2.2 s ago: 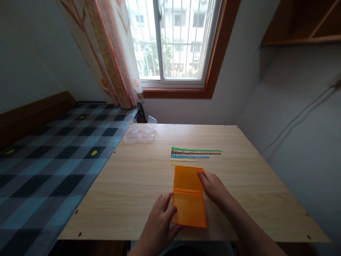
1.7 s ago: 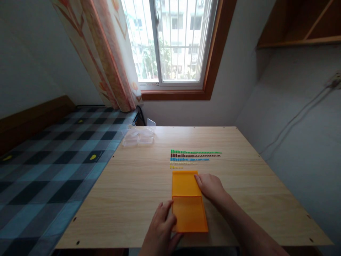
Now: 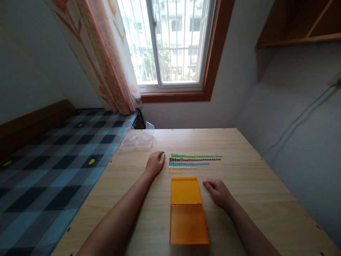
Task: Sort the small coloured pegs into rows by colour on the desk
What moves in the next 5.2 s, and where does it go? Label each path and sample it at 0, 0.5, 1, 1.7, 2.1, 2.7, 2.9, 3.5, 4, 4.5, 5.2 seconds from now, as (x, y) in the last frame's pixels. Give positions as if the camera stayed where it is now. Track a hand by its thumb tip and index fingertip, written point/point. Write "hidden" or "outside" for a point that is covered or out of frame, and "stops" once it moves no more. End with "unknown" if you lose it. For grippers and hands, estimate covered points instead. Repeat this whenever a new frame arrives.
small green peg: (165, 156) (163, 155) (177, 211) (181, 218) (177, 210) stops
small green peg: hidden hidden hidden hidden hidden hidden hidden hidden (171, 156) (172, 154) (174, 149)
left hand: (164, 157)/(165, 153) (163, 156)/(164, 154) (175, 214)/(181, 209) (177, 222)/(177, 203) (178, 229)/(177, 200) (179, 228)/(178, 199) (179, 228)/(177, 199) (178, 227)/(177, 199) (175, 220)/(174, 196) (171, 213)/(171, 194) (170, 213)/(170, 195)
right hand: (203, 182)/(212, 192) (203, 182)/(210, 192) (203, 191)/(212, 203) (191, 226)/(187, 224) (184, 220)/(180, 214) (183, 218)/(180, 212) (182, 218)/(180, 214) (182, 214)/(181, 215) (186, 177)/(183, 178) (172, 152)/(171, 151) (173, 150)/(174, 148)

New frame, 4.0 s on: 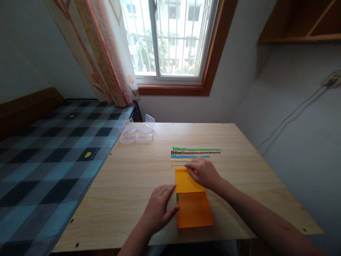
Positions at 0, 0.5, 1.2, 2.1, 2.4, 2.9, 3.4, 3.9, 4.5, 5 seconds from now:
small green peg: (173, 149) (173, 147) (174, 143) (191, 207) (185, 203) (181, 197) stops
left hand: (179, 208)/(177, 186) (175, 202)/(173, 184) (174, 202)/(173, 185) (182, 211)/(180, 190) (181, 207)/(181, 191) (182, 208)/(182, 191) (182, 208)/(181, 191) (181, 207)/(181, 189) (175, 199)/(175, 187) (175, 201)/(175, 188)
right hand: (188, 168)/(185, 169) (172, 145)/(172, 145) (173, 143)/(174, 142) (196, 208)/(194, 212) (191, 204)/(186, 205) (187, 203)/(182, 199) (188, 205)/(183, 202) (189, 202)/(183, 198) (182, 147)/(179, 145) (175, 148)/(174, 147)

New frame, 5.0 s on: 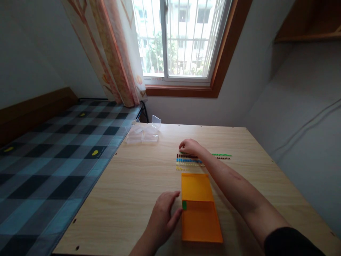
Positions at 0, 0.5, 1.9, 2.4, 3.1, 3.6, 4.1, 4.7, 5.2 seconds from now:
small green peg: (181, 150) (180, 150) (193, 206) (191, 204) stops
small green peg: hidden hidden (184, 152) (184, 152) (184, 152) (184, 152) (183, 149) (183, 147) (198, 209)
left hand: (180, 209)/(180, 194) (181, 209)/(180, 194) (187, 192)/(177, 195) (184, 194)/(177, 194) (185, 192)/(177, 194) (185, 190)/(176, 193) stops
right hand: (181, 151)/(180, 150) (180, 148)/(180, 148) (196, 208)/(200, 211) (198, 207)/(198, 210) (196, 204)/(193, 202) (196, 160)/(194, 159) (183, 148)/(182, 147) (183, 147)/(183, 147) (201, 210)/(205, 215)

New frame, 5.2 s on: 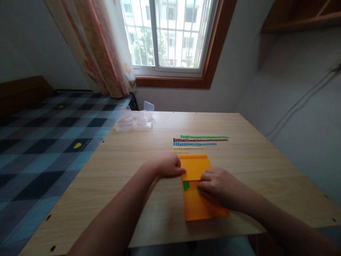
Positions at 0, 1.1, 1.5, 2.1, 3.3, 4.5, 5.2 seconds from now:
small green peg: (199, 191) (190, 186) stops
small green peg: (181, 137) (181, 137) (181, 137) (180, 135) (197, 198) (189, 190) (189, 191)
right hand: (202, 191)/(207, 195) (201, 182)/(198, 184) (192, 142)/(190, 144) (180, 136)/(180, 136) (200, 199)/(198, 202) (196, 196)/(190, 194) (200, 145)/(198, 146)

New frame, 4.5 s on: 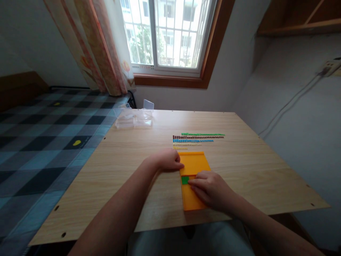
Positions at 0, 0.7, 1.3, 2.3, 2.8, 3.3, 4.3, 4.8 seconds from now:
small green peg: (182, 134) (182, 134) (182, 134) (195, 182) (194, 182) (192, 178) stops
right hand: (194, 187)/(188, 186) (198, 141)/(196, 142) (183, 135)/(182, 133) (201, 182)/(201, 187) (197, 181)/(201, 186) (198, 180)/(201, 184) (202, 146)/(197, 146) (185, 132)/(185, 133)

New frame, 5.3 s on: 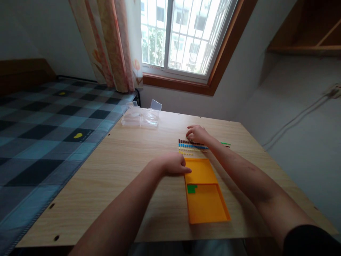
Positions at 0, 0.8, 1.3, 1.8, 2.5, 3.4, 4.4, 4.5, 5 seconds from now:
small green peg: (188, 138) (201, 192) (198, 192) (197, 191) stops
small green peg: hidden (194, 140) (194, 140) (194, 140) (194, 140) (194, 140) (190, 139) (189, 139) (203, 161)
right hand: (189, 138)/(187, 138) (204, 192)/(205, 198) (203, 193)/(202, 198) (203, 196)/(199, 198) (203, 195)/(199, 198) (205, 153)/(200, 153) (188, 137)/(190, 138) (188, 137)/(190, 139) (203, 160)/(203, 163)

